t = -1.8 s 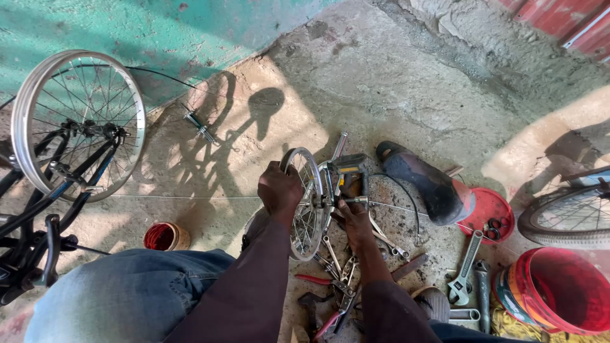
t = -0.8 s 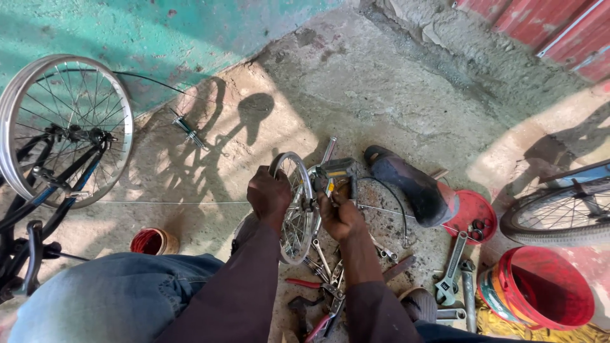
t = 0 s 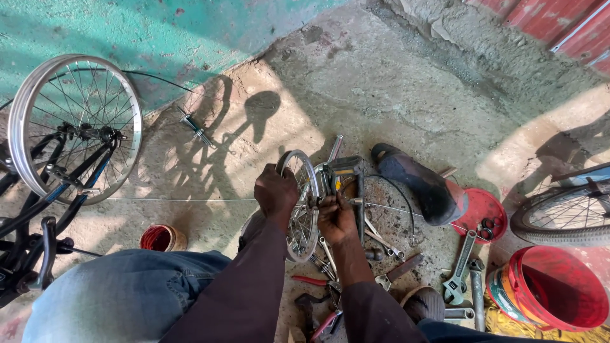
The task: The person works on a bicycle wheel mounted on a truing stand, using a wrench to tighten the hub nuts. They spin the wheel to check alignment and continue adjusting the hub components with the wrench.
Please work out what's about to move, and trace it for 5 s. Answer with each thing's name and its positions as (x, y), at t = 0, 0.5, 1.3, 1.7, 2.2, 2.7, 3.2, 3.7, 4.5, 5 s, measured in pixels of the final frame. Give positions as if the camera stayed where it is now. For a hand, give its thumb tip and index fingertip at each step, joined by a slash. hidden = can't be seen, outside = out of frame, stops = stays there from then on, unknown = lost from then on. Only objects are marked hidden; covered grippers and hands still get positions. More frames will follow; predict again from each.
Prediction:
metal socket wrench: (337, 203) (338, 205) (352, 201) (351, 203) (350, 201) (345, 202) (338, 198) (340, 199) (351, 203) (353, 202)
right hand: (339, 194)/(338, 198) (336, 199)/(334, 202) (343, 204)/(340, 200) (344, 210)/(341, 205) (335, 200)/(333, 206) (340, 199)/(331, 197) (332, 189)/(330, 183) (339, 191)/(339, 185) (336, 209)/(338, 221) (343, 211)/(345, 199)

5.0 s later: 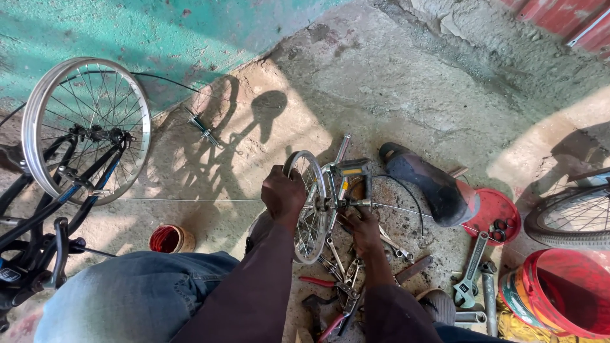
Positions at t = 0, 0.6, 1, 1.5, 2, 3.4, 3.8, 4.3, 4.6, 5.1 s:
right hand: (347, 212)/(350, 200) (344, 206)/(343, 194) (338, 210)/(341, 197) (337, 204)/(341, 205) (334, 194)/(325, 205) (341, 204)/(345, 197) (344, 223)/(337, 221) (345, 218)/(350, 207) (355, 211)/(350, 203) (349, 212)/(351, 194)

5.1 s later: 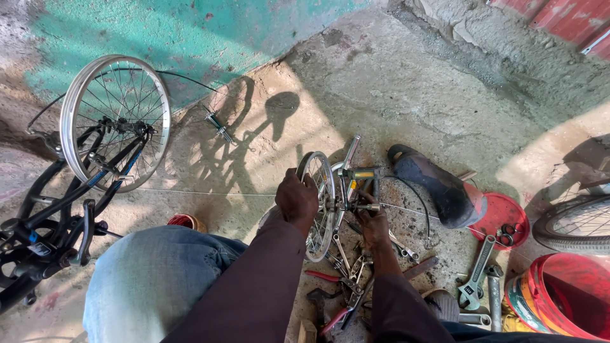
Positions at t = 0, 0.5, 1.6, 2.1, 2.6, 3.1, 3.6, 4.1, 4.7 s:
metal socket wrench: (367, 207) (365, 206) (366, 206) (364, 204) (351, 190) (352, 202) (368, 205) (366, 203) (369, 209)
left hand: (305, 177)/(297, 175) (304, 178)/(297, 176) (305, 176)/(296, 174) (304, 174)/(297, 172) (305, 176)/(299, 176) (307, 177)/(300, 177) (307, 176)/(299, 174) (306, 173)/(299, 172) (343, 163)/(353, 170)
right hand: (359, 208)/(361, 190) (354, 211)/(357, 192) (344, 211)/(358, 188) (350, 219)/(345, 234) (355, 185)/(351, 179) (359, 197)/(359, 198) (367, 214)/(364, 211) (362, 207)/(356, 201) (358, 220)/(357, 209)

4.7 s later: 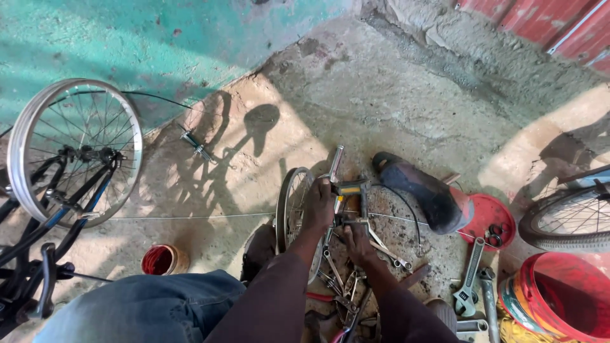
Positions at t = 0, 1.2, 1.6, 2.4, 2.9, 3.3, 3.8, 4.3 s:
left hand: (323, 179)/(334, 185) (327, 177)/(339, 186) (327, 175)/(341, 184) (294, 204)/(275, 200) (282, 199)/(275, 205) (279, 199)/(271, 201) (279, 198)/(272, 203) (283, 196)/(280, 200)
right hand: (343, 234)/(342, 222) (350, 226)/(336, 243) (340, 225)/(339, 239) (363, 213)/(363, 233) (363, 217)/(360, 231) (362, 210)/(363, 236) (366, 224)/(365, 211) (353, 228)/(356, 219)

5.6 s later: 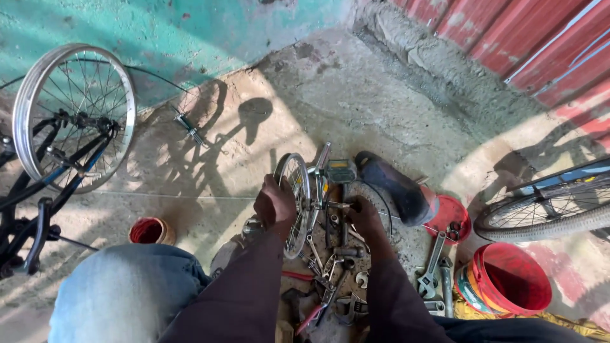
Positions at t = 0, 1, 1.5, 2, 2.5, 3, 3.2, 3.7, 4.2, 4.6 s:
right hand: (345, 208)/(347, 202) (350, 212)/(347, 216) (346, 207)/(348, 206) (341, 208)/(344, 208) (348, 200)/(350, 215) (348, 214)/(351, 208) (340, 203)/(343, 202) (344, 204)/(345, 208) stops

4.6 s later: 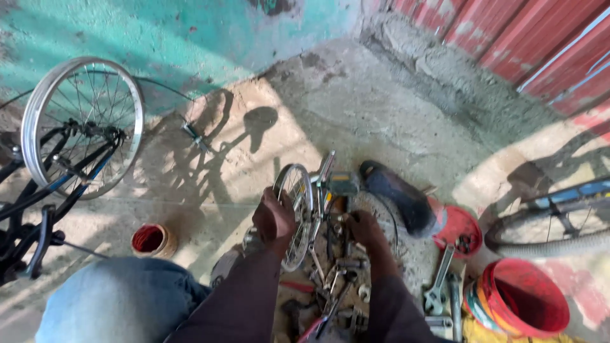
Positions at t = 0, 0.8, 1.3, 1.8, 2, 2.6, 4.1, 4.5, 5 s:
left hand: (283, 196)/(279, 200) (279, 194)/(276, 196) (283, 195)/(278, 196) (284, 193)/(280, 194) (283, 193)/(279, 194) (282, 189)/(278, 190) (283, 179)/(276, 183) (287, 181)/(279, 182) (277, 187)/(272, 191)
right hand: (346, 219)/(348, 223) (323, 228)/(327, 227) (328, 224)/(336, 220) (332, 228)/(334, 217) (332, 226)/(335, 216) (333, 218)/(336, 209) (340, 217)/(342, 213) (334, 213)/(331, 235) (337, 218)/(329, 241)

